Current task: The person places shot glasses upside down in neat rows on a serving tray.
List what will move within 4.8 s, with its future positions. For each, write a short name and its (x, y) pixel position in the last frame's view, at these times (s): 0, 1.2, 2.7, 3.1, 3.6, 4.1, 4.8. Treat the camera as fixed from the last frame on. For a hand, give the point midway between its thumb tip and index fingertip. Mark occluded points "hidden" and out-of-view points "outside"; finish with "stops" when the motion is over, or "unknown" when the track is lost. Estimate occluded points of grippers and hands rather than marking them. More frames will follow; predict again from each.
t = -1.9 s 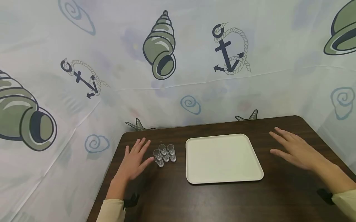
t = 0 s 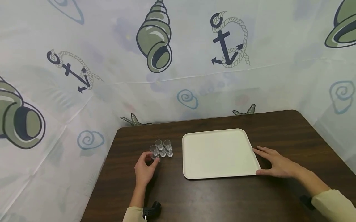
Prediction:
clear shot glass: (155, 157) (180, 140) (223, 141) stops
left hand: (151, 156) (179, 140) (218, 141) (219, 141) (221, 141) (212, 134) (158, 144)

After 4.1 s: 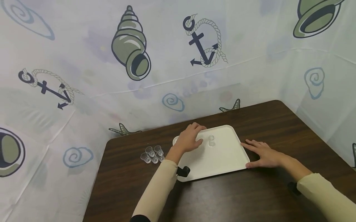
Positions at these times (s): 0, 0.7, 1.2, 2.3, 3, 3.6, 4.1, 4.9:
clear shot glass: (146, 158) (146, 158) (146, 158) (143, 158) (135, 155) (143, 141) (166, 140) (194, 144)
left hand: (199, 134) (145, 151) (141, 156) (140, 158) (133, 153) (141, 139) (166, 138) (191, 144)

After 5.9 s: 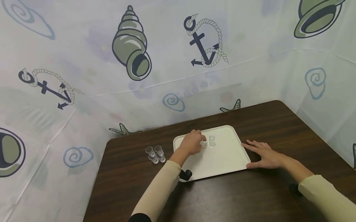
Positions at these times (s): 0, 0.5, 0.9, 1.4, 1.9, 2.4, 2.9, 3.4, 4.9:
clear shot glass: (150, 151) (150, 151) (150, 151) (150, 151) (150, 151) (150, 151) (150, 151) (149, 150) (141, 136)
left hand: (198, 142) (200, 141) (199, 140) (188, 136) (167, 134) (141, 141) (147, 150) (147, 151) (138, 136)

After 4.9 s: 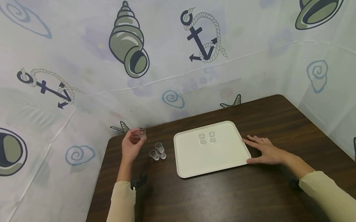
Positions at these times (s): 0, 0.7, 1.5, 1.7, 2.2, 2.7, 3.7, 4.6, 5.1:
clear shot glass: (141, 134) (167, 131) (186, 139) (187, 140) (190, 140) stops
left hand: (138, 134) (164, 132) (182, 138) (183, 139) (186, 140) (188, 140) (189, 138) (159, 138) (147, 154)

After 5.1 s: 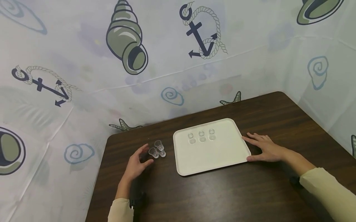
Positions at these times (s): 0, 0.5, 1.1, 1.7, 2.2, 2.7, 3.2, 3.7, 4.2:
clear shot glass: (154, 153) (154, 154) (153, 153) (148, 154) (139, 150) (150, 139) (173, 140) (190, 144) (202, 145)
left hand: (147, 152) (149, 152) (150, 152) (145, 154) (136, 149) (146, 140) (170, 141) (187, 143) (198, 144)

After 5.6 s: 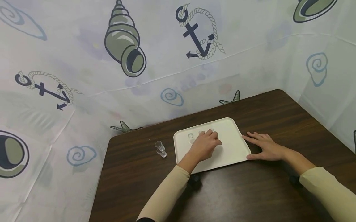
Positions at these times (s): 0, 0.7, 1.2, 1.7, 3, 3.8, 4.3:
clear shot glass: (160, 146) (160, 146) (160, 146) (160, 146) (150, 143) (145, 136) (162, 133)
left hand: (213, 144) (214, 142) (198, 136) (155, 133) (148, 142) (142, 137) (159, 133)

